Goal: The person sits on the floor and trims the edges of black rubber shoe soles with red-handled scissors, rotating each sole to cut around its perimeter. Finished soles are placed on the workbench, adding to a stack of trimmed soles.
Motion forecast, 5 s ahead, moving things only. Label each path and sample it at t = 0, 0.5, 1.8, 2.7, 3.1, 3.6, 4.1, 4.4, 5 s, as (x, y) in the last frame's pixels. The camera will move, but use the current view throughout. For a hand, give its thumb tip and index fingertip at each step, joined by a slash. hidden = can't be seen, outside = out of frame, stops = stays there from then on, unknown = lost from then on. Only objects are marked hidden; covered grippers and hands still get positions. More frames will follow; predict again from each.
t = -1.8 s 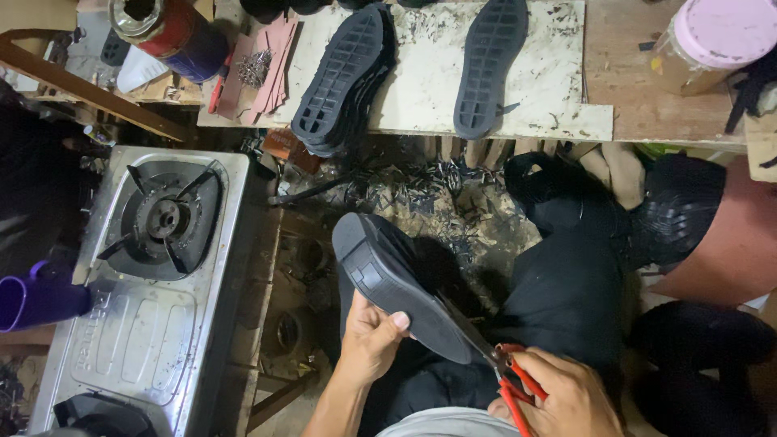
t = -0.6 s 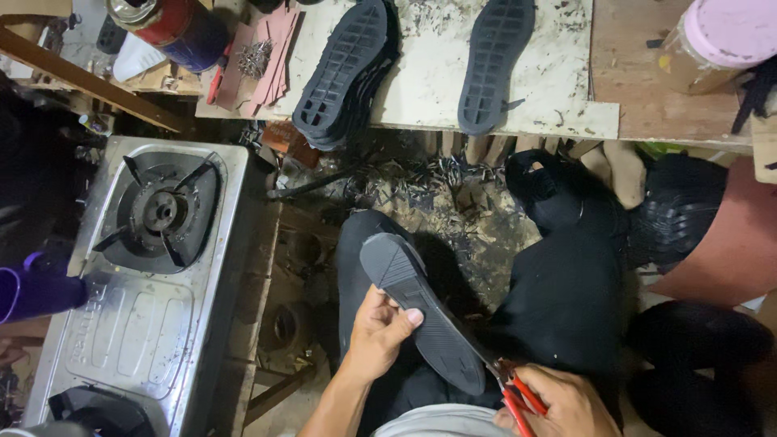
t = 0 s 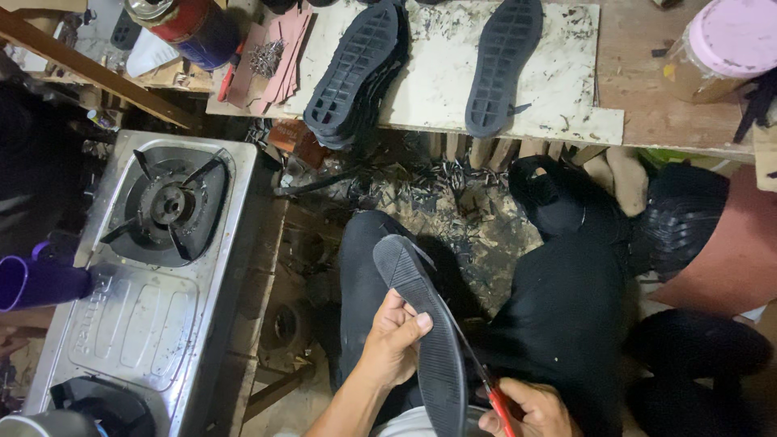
red-handled scissors: (488, 379) (497, 365) (507, 369) (542, 386) (540, 379) (510, 334) (512, 341) (519, 347) (521, 333)
black rubber shoe sole: (432, 330) (437, 328) (420, 338) (433, 356) (435, 346) (398, 344) (403, 367) (407, 372) (436, 140)
left hand: (429, 321)/(425, 287) (433, 317)/(429, 282) (413, 344)/(429, 307) (433, 379)/(451, 325) (439, 404)/(447, 295) (360, 274)/(428, 260) (394, 299)/(442, 320) (405, 312)/(447, 349) (432, 188)/(382, 134)
right hand: (482, 416)/(482, 393) (491, 398)/(485, 379) (511, 415)/(518, 364) (546, 436)/(567, 402) (545, 431)/(556, 388) (498, 376)/(522, 324) (515, 384)/(527, 329) (522, 385)/(531, 338) (514, 359)/(533, 332)

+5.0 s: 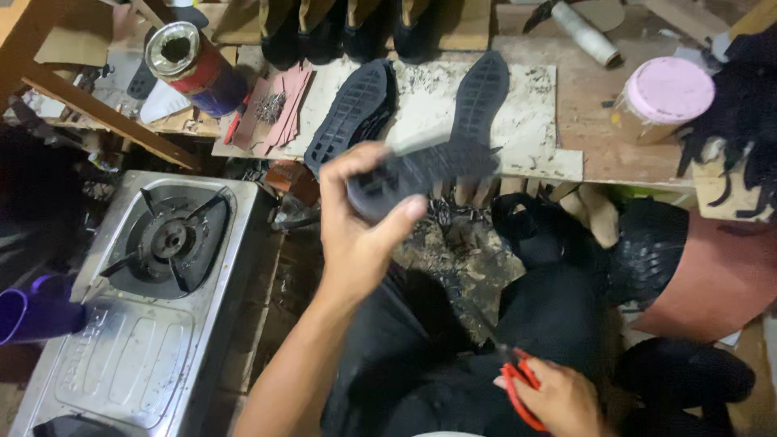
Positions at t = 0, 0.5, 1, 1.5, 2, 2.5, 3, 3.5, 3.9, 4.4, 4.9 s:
red-handled scissors: (506, 354) (509, 347) (505, 337) (506, 319) (515, 353) (519, 359) (497, 384) (493, 388) (482, 387) (478, 389) (469, 383)
black rubber shoe sole: (419, 174) (470, 106) (481, 103) (475, 111) stops
black rubber shoe sole: (347, 114) (347, 114) (347, 114) (348, 92) (501, 276) (407, 293) (407, 306) (396, 305) (402, 309) stops
left hand: (415, 210)/(372, 167) (485, 158)/(463, 141) (485, 154)/(465, 134) (349, 120)/(337, 106) (467, 307)/(481, 291) (415, 316)/(396, 270) (421, 335)/(398, 284) (404, 319)/(392, 282) (414, 326)/(398, 284) stops
right hand: (501, 380)/(518, 353) (507, 367)/(521, 343) (503, 362)/(518, 340) (479, 331)/(480, 312) (498, 341)/(503, 325) (510, 392)/(518, 372) (491, 424)/(502, 375) (491, 428)/(499, 401) (477, 422)/(485, 384) (473, 421)/(480, 393) (461, 414)/(472, 381)

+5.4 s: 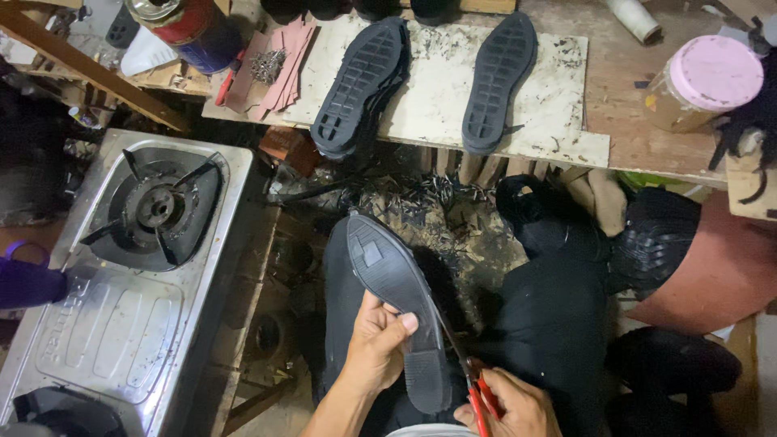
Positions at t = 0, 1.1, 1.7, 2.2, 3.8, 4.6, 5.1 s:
red-handled scissors: (471, 375) (478, 348) (483, 362) (479, 360) (514, 374) hidden hidden
black rubber shoe sole: (407, 306) (421, 309) (420, 320) (421, 327) (435, 355) (453, 320) (465, 301)
left hand: (415, 319)/(403, 273) (413, 312)/(404, 279) (404, 322)/(404, 290) (414, 327)/(414, 294) (422, 351)/(436, 338) (460, 337)/(477, 306) (440, 317)/(454, 296)
right hand: (463, 405)/(471, 364) (463, 388)/(488, 338) (473, 403)/(488, 351) (470, 403)/(484, 350) (509, 429)/(522, 362) unknown

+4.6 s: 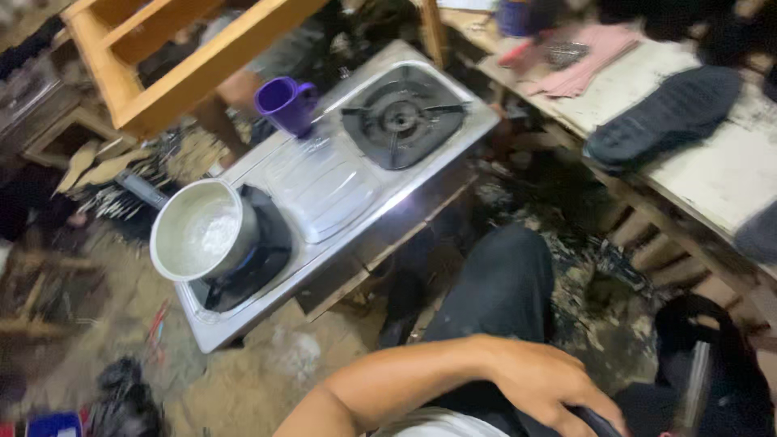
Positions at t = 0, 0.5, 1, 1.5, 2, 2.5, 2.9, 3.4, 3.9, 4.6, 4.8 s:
black rubber shoe sole: (595, 422) (612, 413) (525, 331) (519, 345) (516, 343) (511, 348) (509, 350) (508, 359) (503, 363) (525, 403) (519, 385)
left hand: outside/(634, 433) (572, 403)/(598, 397) (521, 353)/(528, 315) (518, 370)/(527, 337) (514, 370)/(523, 335) (510, 374)/(518, 342) (507, 379)/(518, 348) (504, 395)/(519, 358) (496, 399)/(515, 365) (529, 388)/(542, 356) (528, 384)/(542, 348)

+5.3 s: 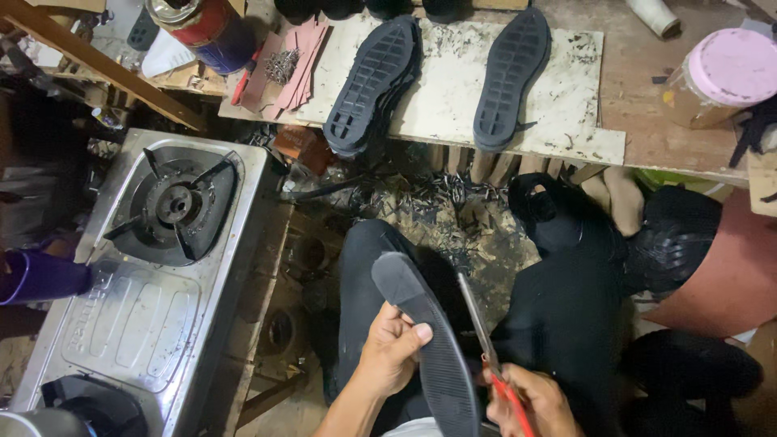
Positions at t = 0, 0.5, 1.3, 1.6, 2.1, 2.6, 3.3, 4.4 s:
red-handled scissors: (492, 364) (489, 342) (511, 386) (520, 384) (523, 397) (510, 355) (493, 376) (510, 378)
black rubber shoe sole: (431, 337) (422, 310) (426, 357) (435, 359) (430, 370) (336, 296) (404, 303) (419, 284)
left hand: (427, 329)/(426, 297) (400, 305)/(414, 280) (418, 359)/(435, 326) (425, 364)/(442, 332) (422, 373)/(432, 340) (397, 315)/(396, 287) (412, 329)/(417, 308) (427, 313)/(432, 277)
right hand: (479, 402)/(483, 373) (475, 386)/(493, 337) (519, 434)/(541, 403) (524, 433)/(536, 385) outside/(551, 412) (503, 395)/(517, 374) (483, 418)/(499, 364) (503, 412)/(519, 375)

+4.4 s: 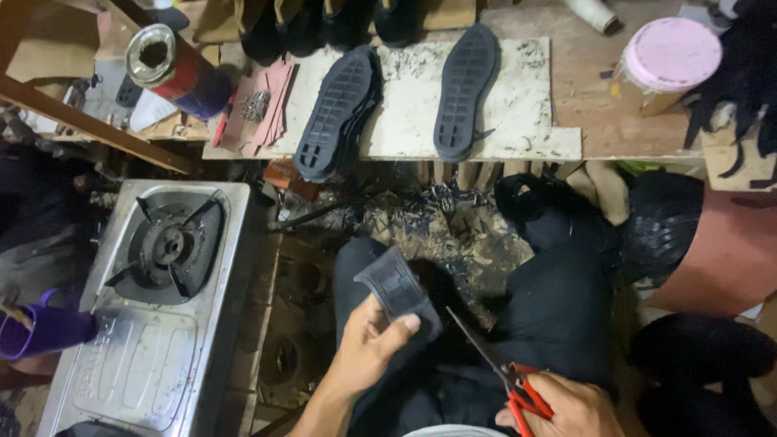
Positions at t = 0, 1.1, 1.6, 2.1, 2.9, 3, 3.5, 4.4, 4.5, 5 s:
red-handled scissors: (509, 378) (501, 356) (501, 350) (501, 344) (505, 375) (506, 377) (494, 369) (486, 379) stops
black rubber shoe sole: (401, 293) (470, 83) (468, 90) stops
black rubber shoe sole: (335, 112) (335, 112) (347, 93) (409, 236) (382, 284) (380, 286) (409, 307) (409, 319) (409, 320) (410, 327)
left hand: (411, 320)/(413, 284) (482, 148)/(465, 104) (361, 124)/(340, 103) (429, 270)/(438, 255) (406, 304)/(401, 284) (405, 307)/(402, 286) (424, 329)/(422, 301) (417, 324)/(419, 301) (417, 324)/(419, 300) (419, 332)/(423, 308)
right hand: (504, 414)/(518, 374) (497, 359)/(512, 343) unknown

